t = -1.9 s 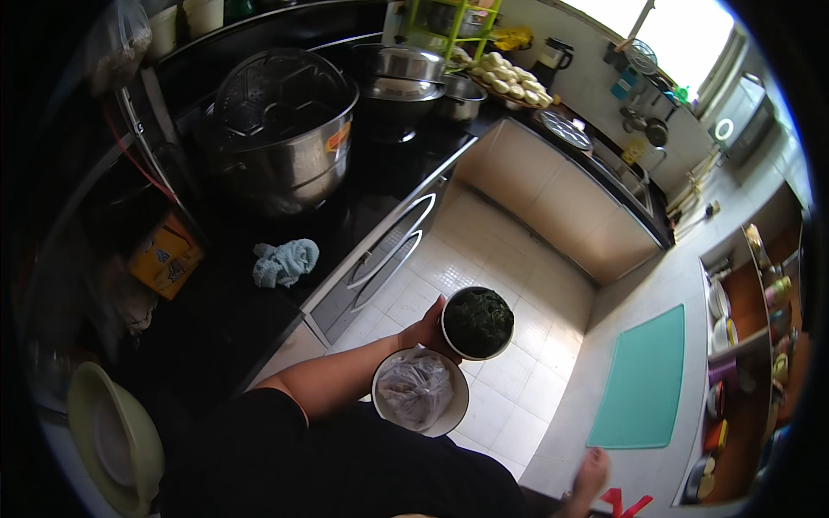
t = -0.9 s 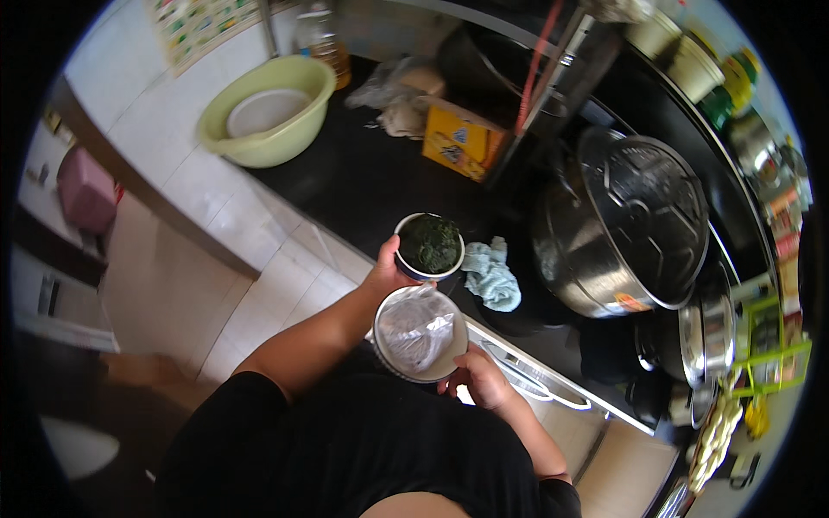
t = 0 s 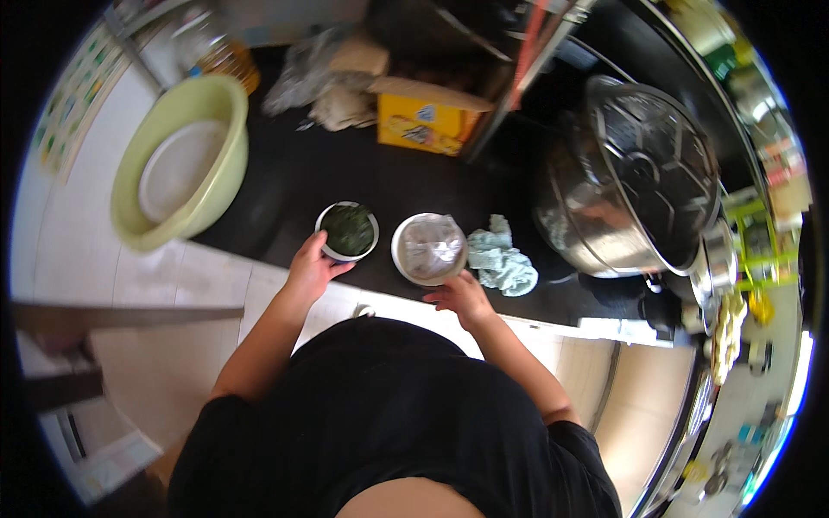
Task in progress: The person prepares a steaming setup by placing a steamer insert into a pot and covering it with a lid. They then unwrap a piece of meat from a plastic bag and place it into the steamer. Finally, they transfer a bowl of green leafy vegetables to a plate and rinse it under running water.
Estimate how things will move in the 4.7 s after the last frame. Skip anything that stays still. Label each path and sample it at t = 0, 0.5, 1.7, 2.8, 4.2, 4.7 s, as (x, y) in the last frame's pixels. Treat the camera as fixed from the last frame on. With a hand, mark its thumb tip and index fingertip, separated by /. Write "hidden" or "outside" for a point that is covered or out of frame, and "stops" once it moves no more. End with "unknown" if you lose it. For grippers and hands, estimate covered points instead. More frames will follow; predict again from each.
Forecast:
small bowl of leafy greens: (347, 231) (337, 234) (372, 219) stops
bowl with plastic-bagged meat: (430, 249) (461, 227) stops
large steel steamer pot with insert: (628, 181) (628, 181) (616, 185) (662, 362) outside (487, 505)
left hand: (323, 233)/(336, 231) (310, 231)/(318, 229) (557, 143)/(546, 142) (628, 277)/(628, 260) (558, 503)/(550, 497) (533, 497)/(533, 489)
right hand: (446, 277)/(439, 272) (504, 290)/(494, 279) (685, 169)/(679, 185) (708, 416)/(701, 413) outside (422, 512)/(424, 506)

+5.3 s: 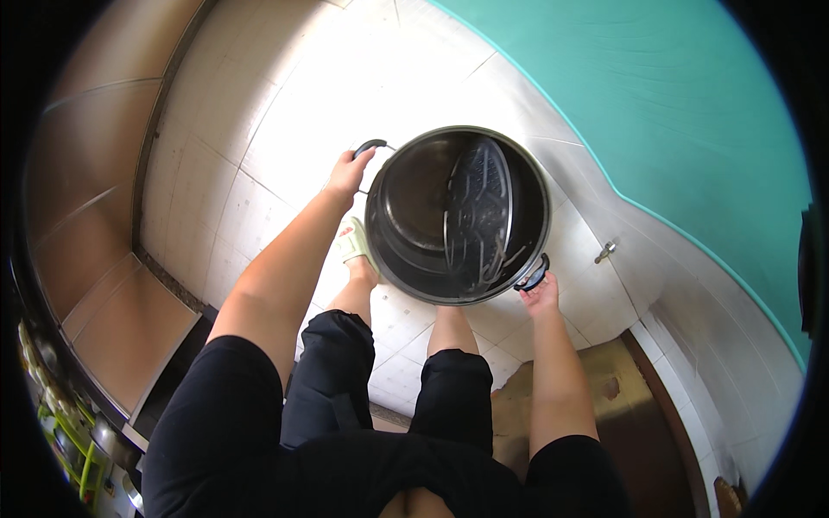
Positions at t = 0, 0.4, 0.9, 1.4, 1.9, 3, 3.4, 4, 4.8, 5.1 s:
large steel steamer pot with insert: (457, 215) (404, 272) (286, 258) stops
domed steel lid with black knob: outside outside outside outside outside outside outside (129, 517) (216, 419) (422, 345)
left hand: (372, 150)/(368, 157) (374, 149)/(369, 152) (377, 160)/(360, 147) (364, 417)/(374, 393) (214, 425)/(220, 407) (181, 482)/(178, 473) (200, 508)/(196, 499) (180, 499)/(173, 486) (175, 492)/(176, 477) (193, 486)/(198, 469)
right hand: (547, 269)/(533, 271) (553, 263)/(538, 264) (543, 279)/(538, 284) (362, 357)/(367, 334) (228, 318)/(246, 302) (132, 501)/(133, 498) (151, 513)/(142, 502) unknown

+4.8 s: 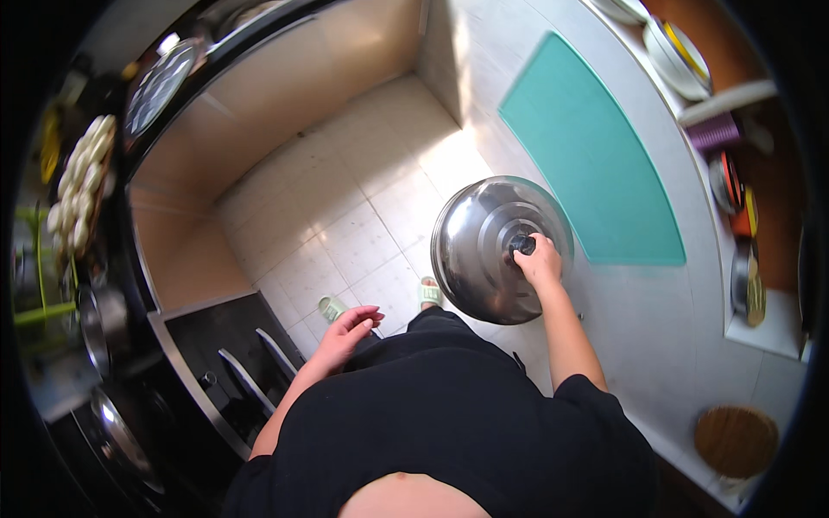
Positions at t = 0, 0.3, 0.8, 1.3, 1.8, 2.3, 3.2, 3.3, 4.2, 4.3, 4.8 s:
domed steel lid with black knob: (503, 250) (528, 286) (524, 270) (527, 259) (528, 258) (533, 256) hidden hidden hidden hidden hidden
steel wok lid with wooden knob: (123, 440) (123, 440) (123, 440) (123, 440) (123, 440) (123, 440) (123, 440) (123, 440) (123, 440) (121, 433) (77, 390)
small steel pot with black handles: (104, 326) (104, 326) (104, 326) (104, 326) (104, 326) (104, 326) (104, 326) (104, 326) (97, 309) (96, 312) (85, 344)
left hand: (369, 321)/(377, 310) (409, 312)/(413, 305) (415, 319)/(415, 311) (417, 315)/(414, 308) (426, 309)/(424, 301) (424, 298)/(411, 273) (204, 401)/(201, 390) (199, 421)/(196, 411) (117, 447)/(113, 447) (108, 451)/(105, 457) (64, 414)/(60, 414)
right hand: (518, 253)/(534, 237) (538, 293)/(552, 291) (531, 275)/(539, 284) (530, 265)/(541, 276) (529, 266)/(539, 275) (460, 263)/(461, 257) (193, 342)/(197, 336) (164, 361)/(170, 357) (101, 287)/(109, 296) (102, 290)/(112, 300) (107, 296)/(116, 300)

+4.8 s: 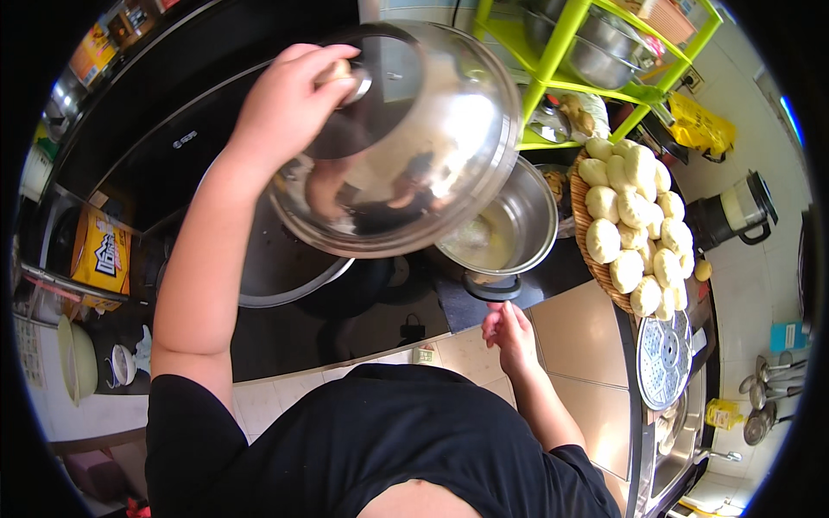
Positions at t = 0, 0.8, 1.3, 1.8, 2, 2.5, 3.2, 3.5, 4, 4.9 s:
steel wok lid with wooden knob: (389, 140) (512, 219) (501, 217) (503, 227) (504, 233) (524, 233) (680, 221) (659, 225) (674, 230) (674, 230)
left hand: (347, 81)/(352, 56) (548, 173)/(544, 160) (527, 178)/(522, 156) (532, 213)/(530, 184) (534, 226)/(538, 203) (538, 179)/(539, 155) (699, 193)/(707, 181) (687, 199)/(693, 189) (693, 362)/(709, 346) (680, 455)/(675, 454)
right hand: (506, 304)/(492, 311) (537, 318)/(528, 313) (546, 338)/(536, 334) (533, 349)/(524, 346) (523, 358)/(513, 356) (534, 419)/(527, 415) (605, 410)/(599, 405) (624, 422)/(619, 418) (622, 432)/(617, 428) (685, 461)/(691, 458)

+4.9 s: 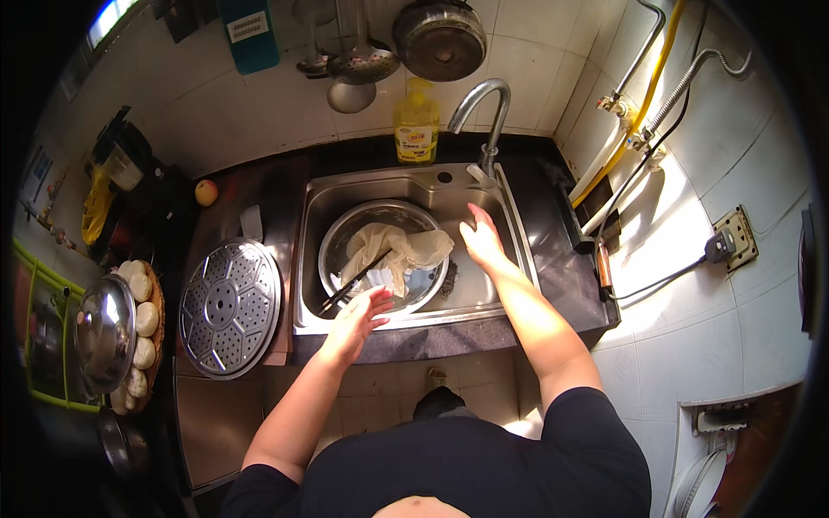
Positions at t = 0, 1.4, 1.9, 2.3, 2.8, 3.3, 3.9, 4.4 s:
white enamel bowl with dark rim: (702, 486) (702, 486) (702, 486) (702, 486) (702, 486) (708, 484) (687, 426) (452, 255)
left hand: (366, 299)/(383, 291) (429, 199)/(442, 200) (431, 241)/(425, 242) (451, 282)/(448, 257) (546, 298)/(562, 267) (651, 451)/(663, 439) (647, 420)/(647, 403) (424, 287)/(428, 264)
right hand: (463, 225)/(472, 204) (446, 203)/(437, 207) (457, 240)/(462, 234) (492, 290)/(494, 287) (671, 412)/(687, 405) (694, 494)/(691, 495) (664, 482)/(667, 474) (479, 265)/(475, 241)

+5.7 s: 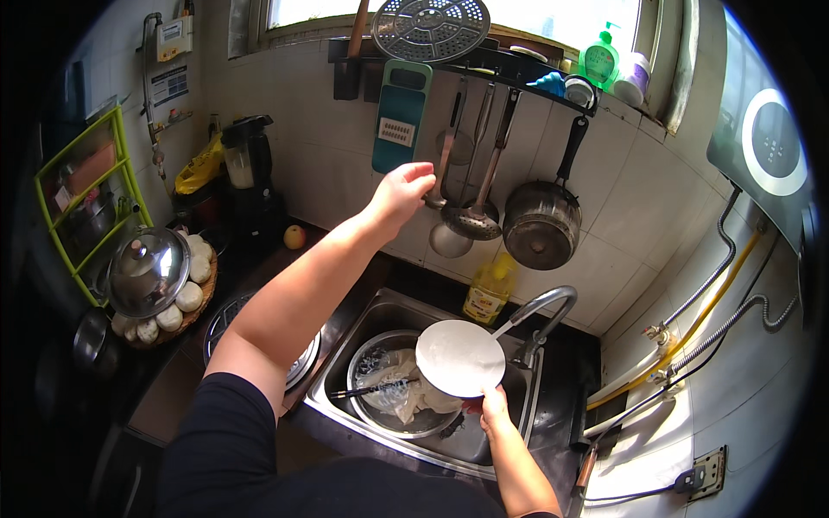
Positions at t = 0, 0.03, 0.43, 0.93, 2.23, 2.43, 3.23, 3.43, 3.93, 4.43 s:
white enamel bowl with dark rim: (460, 359) (462, 356) (464, 359) (470, 359) (460, 383) (461, 385) (455, 385) (441, 384) (268, 411) (85, 407)
round perforated steamer plate: (431, 25) (431, 25) (425, 21) (430, 12) (360, 280) (355, 324) (347, 427) (316, 441) (153, 516) hidden
left hand: (430, 197)/(429, 182) (430, 168)/(431, 156) (375, 50)/(378, 51) (386, 34)/(394, 38) (297, 320)/(302, 325) (293, 363)/(299, 367) (295, 465)/(302, 468) (276, 477)/(283, 480) outside unknown
right hand: (483, 384)/(473, 381) (483, 382)/(473, 379) (483, 384)/(477, 381) (482, 389)/(481, 385) (479, 408)/(477, 401) (481, 412)/(479, 399) (478, 409)/(472, 399) (469, 409)/(463, 398) (308, 436)/(304, 429) (105, 402)/(108, 403)

